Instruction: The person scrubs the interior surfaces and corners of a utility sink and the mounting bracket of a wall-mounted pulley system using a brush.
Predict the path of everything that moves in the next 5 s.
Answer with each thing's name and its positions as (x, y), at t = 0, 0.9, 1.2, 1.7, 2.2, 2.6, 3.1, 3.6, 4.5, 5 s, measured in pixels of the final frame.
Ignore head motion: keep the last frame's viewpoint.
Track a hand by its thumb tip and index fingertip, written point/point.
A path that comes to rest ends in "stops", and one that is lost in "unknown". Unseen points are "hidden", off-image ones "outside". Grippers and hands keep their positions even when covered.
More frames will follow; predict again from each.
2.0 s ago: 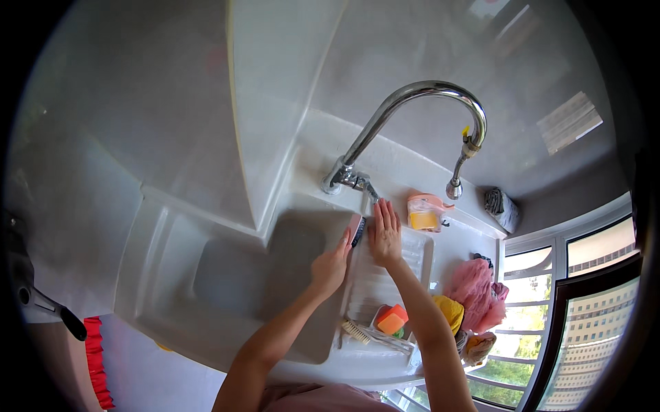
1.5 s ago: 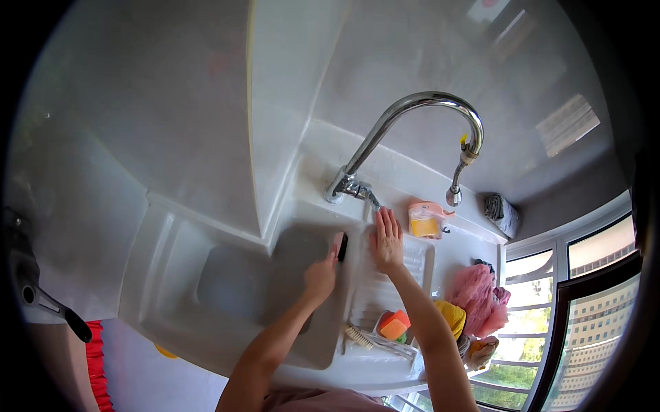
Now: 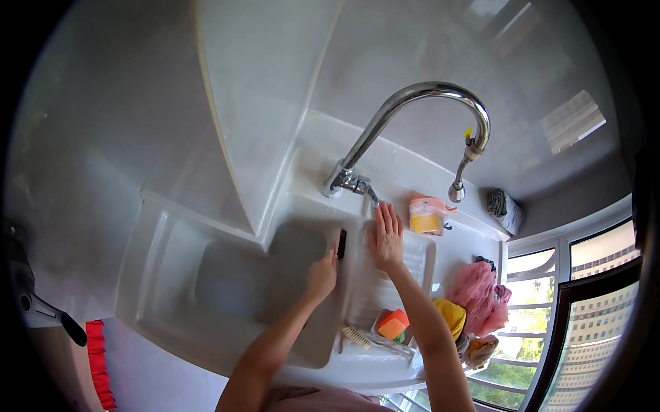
pink scrub brush with dark bristles: (339, 244) (341, 246) (349, 243) (349, 242) (350, 243) (341, 239) (355, 240) (334, 242) (350, 235) (347, 242)

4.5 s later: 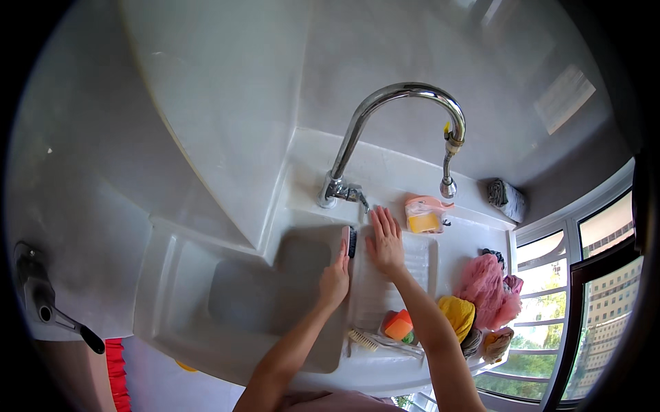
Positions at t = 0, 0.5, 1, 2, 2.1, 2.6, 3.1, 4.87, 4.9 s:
pink scrub brush with dark bristles: (349, 241) (347, 248) (334, 256) (347, 246) (332, 252) (341, 246) (336, 251) (336, 256) (341, 254)
left hand: (342, 258)/(339, 243) (339, 264)/(337, 249) (331, 266)/(331, 258) (340, 260)/(337, 247) (334, 261)/(332, 249) (341, 262)/(338, 246) (336, 263)/(334, 248) stops

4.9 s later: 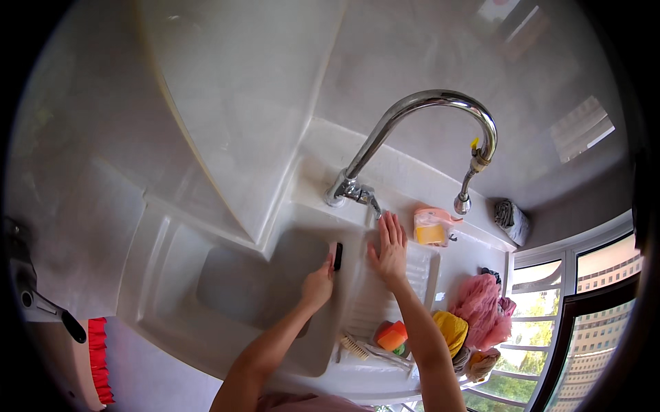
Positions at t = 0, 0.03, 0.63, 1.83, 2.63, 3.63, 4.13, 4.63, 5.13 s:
pink scrub brush with dark bristles: (336, 256) (342, 255) (336, 262) (352, 248) (356, 245) (373, 241) (353, 246) (361, 237) (364, 237)
left hand: (333, 267)/(330, 251) (336, 269)/(335, 253) (329, 270)/(328, 255) (345, 265)/(344, 246) (348, 266)/(351, 243) (363, 272)/(364, 254) (355, 279)/(351, 255) (354, 279)/(349, 250) (356, 278)/(350, 246)

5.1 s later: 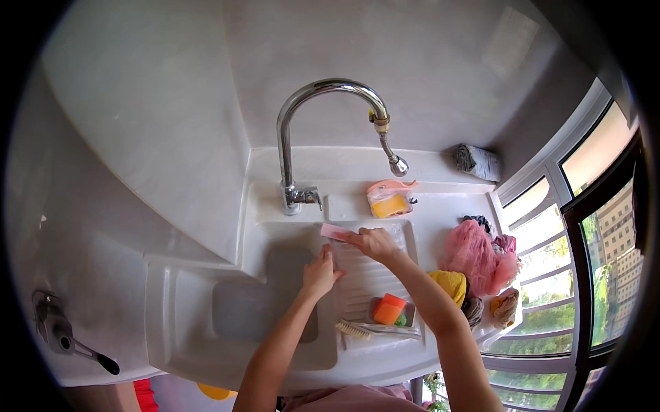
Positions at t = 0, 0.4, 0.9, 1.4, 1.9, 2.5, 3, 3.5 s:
pink scrub brush with dark bristles: (334, 232) (352, 231) (392, 231) (393, 230) (405, 233) (405, 235) (407, 225) (391, 244)
left hand: (342, 271)/(326, 245) (348, 270)/(330, 236) stops
right hand: (357, 239)/(343, 231) (375, 239)/(356, 229) (408, 245)/(394, 229) (405, 245)/(393, 230) (419, 248)/(409, 229) (422, 249)/(411, 230) (423, 246)/(412, 227) (401, 267)/(396, 241)

